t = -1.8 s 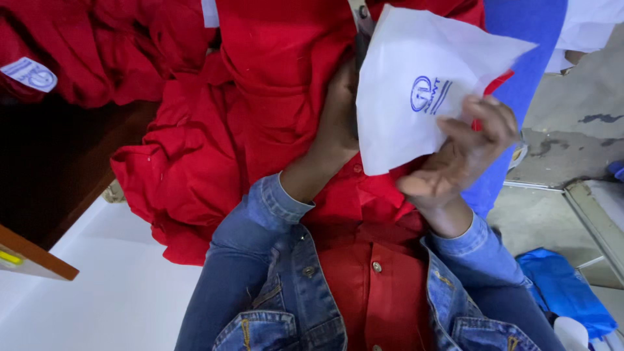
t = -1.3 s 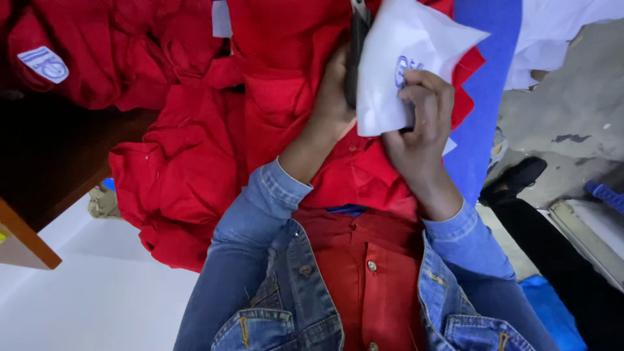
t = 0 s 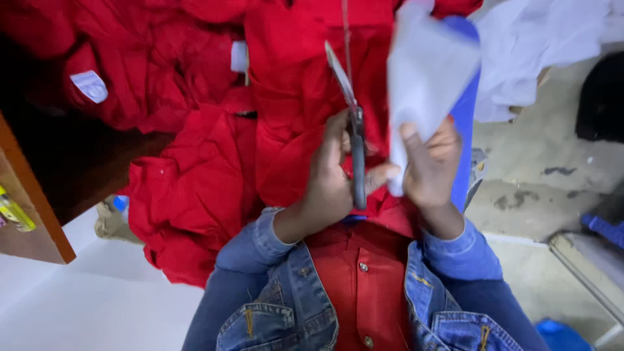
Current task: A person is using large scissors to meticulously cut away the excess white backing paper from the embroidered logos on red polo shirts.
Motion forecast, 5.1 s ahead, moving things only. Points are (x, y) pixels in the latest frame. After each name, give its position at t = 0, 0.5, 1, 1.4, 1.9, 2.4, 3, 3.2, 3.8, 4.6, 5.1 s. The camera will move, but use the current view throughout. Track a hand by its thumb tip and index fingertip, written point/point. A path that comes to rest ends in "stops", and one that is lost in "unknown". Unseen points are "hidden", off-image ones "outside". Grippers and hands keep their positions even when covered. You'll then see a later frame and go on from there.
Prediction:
large black-handled scissors: (355, 117) (346, 137) (349, 256) (322, 273) (358, 260) (364, 253) (367, 233) (364, 232) (346, 247) (344, 256) (354, 251)
red polo shirt: (322, 98) (323, 111) (342, 157) (336, 164) (330, 186) (337, 153) (335, 144) (335, 142) (333, 152) (335, 167) (334, 153)
white backing paper sheet: (429, 83) (417, 150) (476, 198) (466, 204) (452, 227) (447, 203) (427, 204) (422, 205) (418, 231) (455, 263) (431, 253)
left hand: (389, 167)/(358, 115) (376, 191)/(363, 157) (344, 297)/(344, 266) (308, 300)/(320, 265) (341, 293)/(346, 262) (347, 281)/(350, 245) (349, 268)/(344, 233) (350, 265)/(342, 236) (323, 266)/(326, 234) (323, 280)/(328, 240) (339, 275)/(336, 241)
right hand: (406, 125)/(410, 129) (391, 200)/(391, 203) (438, 227)/(437, 219) (436, 233)/(433, 231) (396, 263)/(393, 269) (391, 245)/(387, 237) (374, 238)/(370, 236) (371, 235)/(367, 232) (425, 225)/(416, 209) (449, 263)/(456, 212) (437, 232)/(446, 196)

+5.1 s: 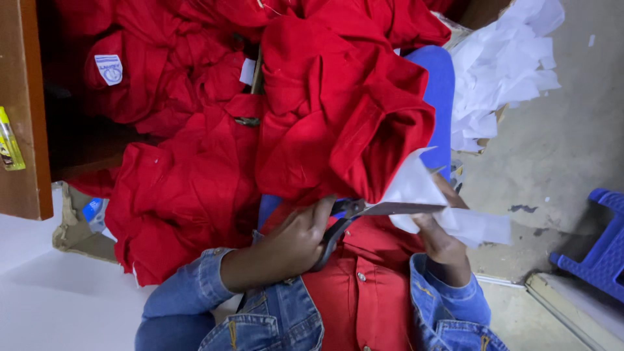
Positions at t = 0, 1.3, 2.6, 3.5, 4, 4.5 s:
large black-handled scissors: (356, 208) (355, 209) (357, 206) (332, 212) (342, 215) (343, 209)
red polo shirt: (343, 107) (363, 105) (345, 104) (348, 107) (347, 101) (347, 100)
white backing paper sheet: (429, 200) (493, 196) (428, 209) (460, 207) (411, 217) (404, 219)
left hand: (339, 234)/(339, 196) (335, 228)/(344, 188) (332, 226)/(337, 203) (307, 230)/(312, 193) (300, 243)/(318, 205) (306, 242)/(319, 221)
right hand: (435, 176)/(441, 146) (459, 214)/(486, 189) (440, 207)/(438, 208) (428, 194)/(428, 188) (389, 208)/(393, 201) (380, 206)/(386, 206)

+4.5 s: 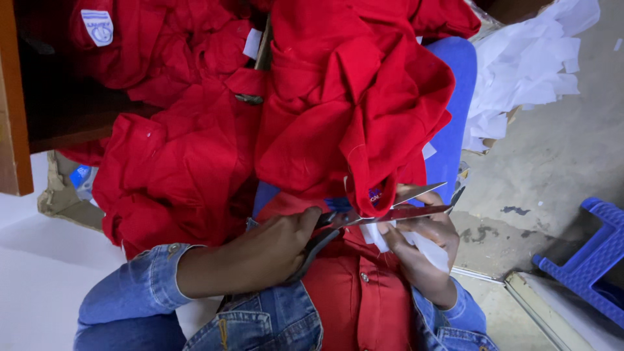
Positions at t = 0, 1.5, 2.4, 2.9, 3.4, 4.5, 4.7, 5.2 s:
large black-handled scissors: (341, 218) (340, 64) (137, 182) (156, 179) (209, 161) (382, 139) (344, 119) (326, 114)
red polo shirt: (356, 102) (359, 111) (181, 187) stops
red polo shirt: hidden hidden (345, 120) (342, 124) (335, 109) (387, 104) (419, 99) (383, 88)
white backing paper sheet: hidden hidden (411, 51) (411, 51) (451, 84) (493, 65) (444, 83) (349, 117)
left hand: (300, 250)/(315, 228) (354, 142)/(350, 78) (124, 208)/(115, 194) (131, 208)/(114, 191) (239, 206)/(222, 162) (379, 185)/(375, 139) (361, 177)/(353, 133) (359, 165)/(333, 117)
right hand: (381, 223)/(387, 224) (361, 125)/(377, 78) (326, 172)/(315, 163) (376, 160)/(388, 165) (307, 194)/(298, 188) (453, 107)/(452, 71) (451, 110)/(470, 77) (373, 127)/(378, 145)

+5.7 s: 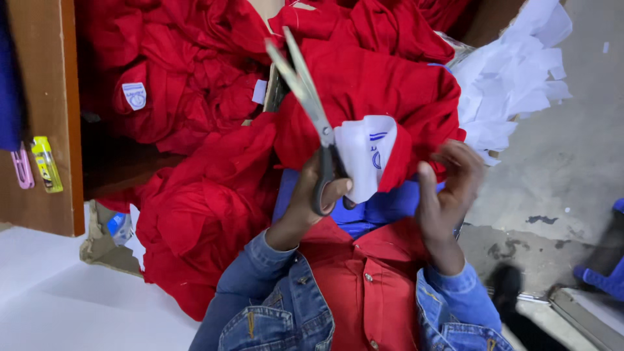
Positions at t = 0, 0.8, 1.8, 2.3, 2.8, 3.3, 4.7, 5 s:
large black-handled scissors: (326, 135) (338, 155) (337, 224) (340, 214) (360, 202) (364, 191) (329, 88) (284, 109)
red polo shirt: (371, 107) (377, 109) (376, 111) (367, 105) (365, 109) (368, 107) (391, 102) (381, 105)
white backing paper sheet: (366, 154) (384, 173) (464, 152) (444, 148) (428, 174) (411, 187) (355, 165) (373, 159)
left hand: (356, 187)/(355, 159) (360, 203)/(355, 174) (320, 256)/(329, 226) (328, 249)/(331, 219) (350, 235)/(345, 202) (360, 223)/(354, 192) (348, 135)/(333, 102) (339, 157)/(319, 127)
right hand: (412, 169)/(434, 151) (359, 226)/(386, 183) (446, 170)/(454, 154) (426, 174)/(433, 160) (390, 201)/(390, 197) (362, 182)/(373, 175) (436, 167)/(423, 168) (404, 164)/(405, 160)

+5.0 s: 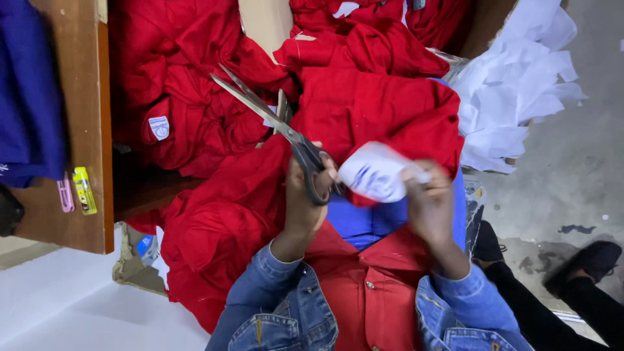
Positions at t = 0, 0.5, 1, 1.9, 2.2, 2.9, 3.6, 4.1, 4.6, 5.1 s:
large black-handled scissors: (287, 132) (335, 135) (348, 141) (337, 132) (347, 192) (354, 208) (364, 202) (333, 209) (336, 217) (338, 219)
red polo shirt: (375, 122) (368, 116) (372, 119) (367, 121) (369, 121) (365, 122) (364, 122) (370, 122) (368, 121) (358, 124)
white backing paper sheet: (375, 173) (376, 158) (391, 151) (395, 152) (411, 137) (394, 144) (395, 166) (391, 175) (414, 171) (377, 184)
left hand: (340, 172)/(319, 146) (363, 177)/(341, 140) (368, 185)/(363, 158) (362, 174)/(353, 144) (345, 224)/(347, 201) (349, 245)/(352, 212) (355, 240)/(355, 211) (306, 233)/(315, 203) (311, 248)/(323, 208) (319, 258)/(325, 227)
right hand: (403, 175)/(404, 172) (388, 139)/(384, 133) (370, 189)/(382, 176) (393, 165)/(390, 179) (408, 149)/(408, 148) (388, 158)/(402, 139) (388, 189)/(406, 166) (418, 171)/(394, 171) (421, 169)/(417, 182) (380, 183)/(388, 197)

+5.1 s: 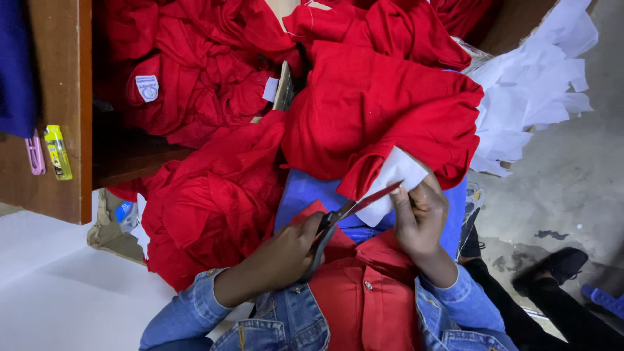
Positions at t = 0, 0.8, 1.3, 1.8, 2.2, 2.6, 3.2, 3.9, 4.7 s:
large black-handled scissors: (341, 214) (343, 209) (347, 226) (324, 228) (361, 151) (355, 147) (314, 213) (344, 202) (425, 96)
white backing paper sheet: (392, 183) (390, 196) (378, 236) (413, 164) (371, 211) (374, 199) (383, 194) (367, 207) hidden
left hand: (318, 252)/(327, 220) (328, 233)/(328, 222) (302, 235)/(331, 205) (302, 248)/(322, 213) (366, 185)/(356, 152) (360, 189)/(353, 154) (295, 248)/(305, 219) (323, 229)/(326, 204) (401, 120)/(408, 89)
right hand: (396, 184)/(401, 198) (395, 197)/(388, 192) (449, 203)/(395, 212) (440, 180)/(443, 183) (364, 206)/(366, 203) (387, 196)/(388, 196) (391, 181)/(392, 183) (369, 202)/(372, 198) (539, 105)/(568, 96)

